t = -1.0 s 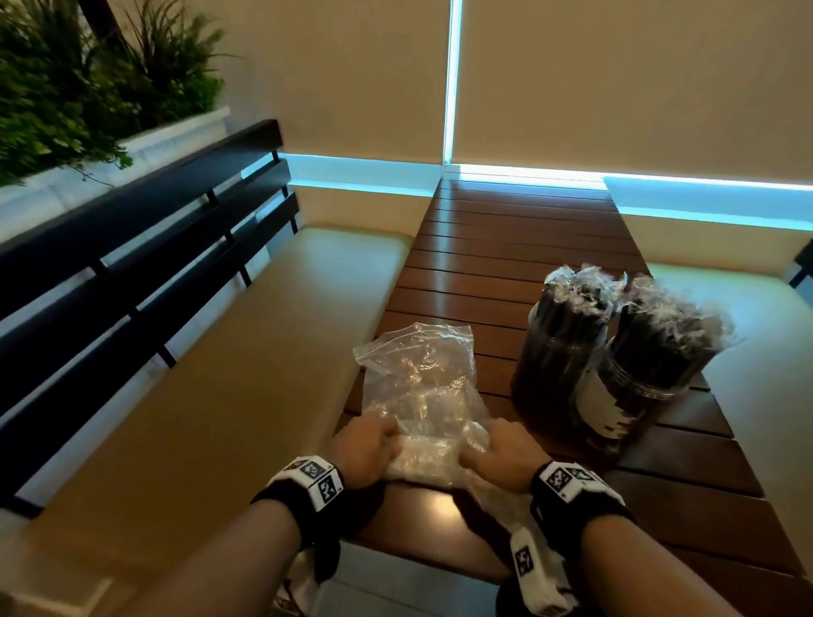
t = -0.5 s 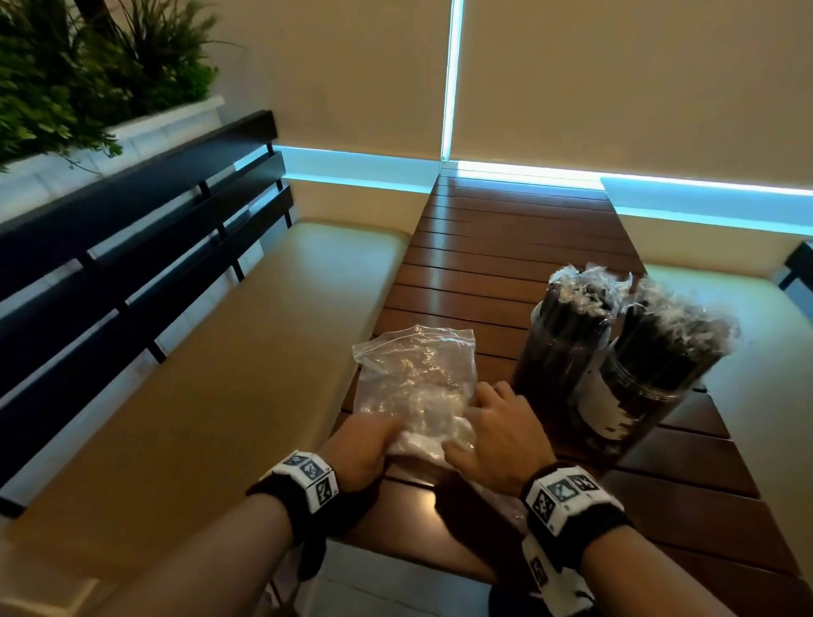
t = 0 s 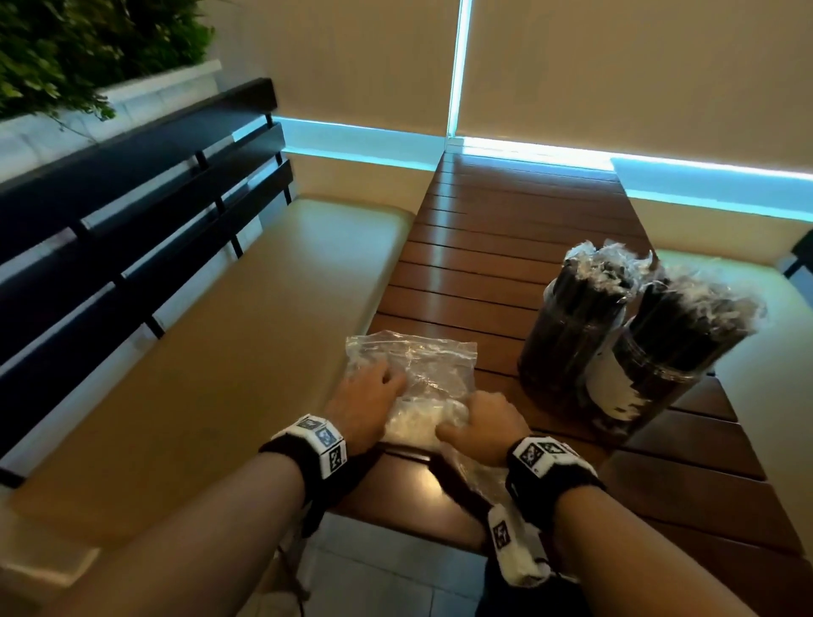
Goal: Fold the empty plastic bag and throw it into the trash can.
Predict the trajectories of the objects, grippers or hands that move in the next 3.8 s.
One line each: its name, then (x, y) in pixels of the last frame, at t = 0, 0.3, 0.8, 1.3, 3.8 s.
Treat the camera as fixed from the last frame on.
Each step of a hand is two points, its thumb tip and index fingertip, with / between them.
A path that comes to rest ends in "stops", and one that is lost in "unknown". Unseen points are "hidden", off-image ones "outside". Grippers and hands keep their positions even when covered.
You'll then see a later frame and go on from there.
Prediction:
left hand: (378, 413)/(400, 391) (382, 440)/(396, 418) (390, 406)/(400, 388) (396, 398)/(413, 382) unknown
right hand: (437, 429)/(457, 425) (431, 424)/(452, 418) (418, 428)/(433, 420) (408, 429)/(412, 408) unknown

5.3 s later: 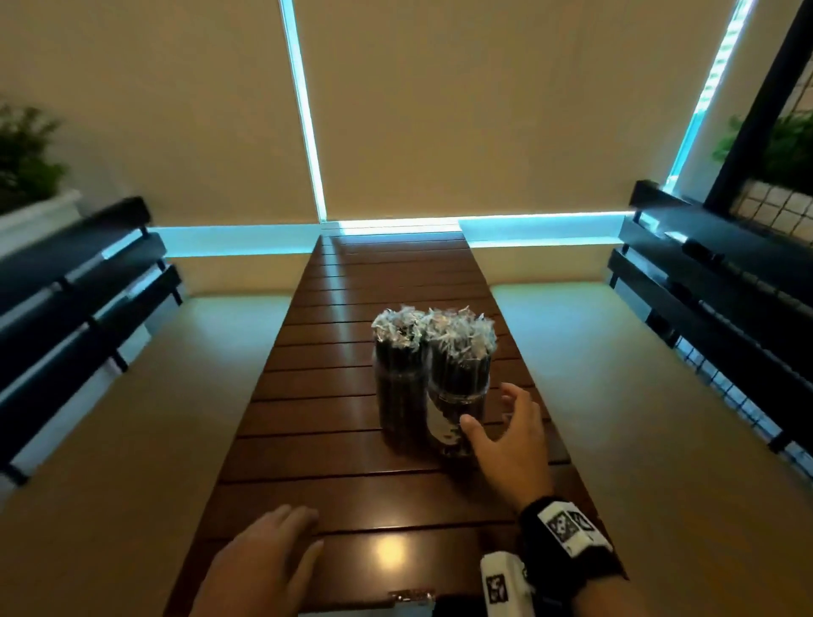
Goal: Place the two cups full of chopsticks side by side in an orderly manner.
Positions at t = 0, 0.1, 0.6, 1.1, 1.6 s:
clear cup of wrapped black chopsticks: (401, 378) (401, 378) (392, 361) (368, 334) (355, 313)
white-labeled cup of wrapped black chopsticks: (457, 385) (457, 385) (446, 370) (417, 340) (417, 312)

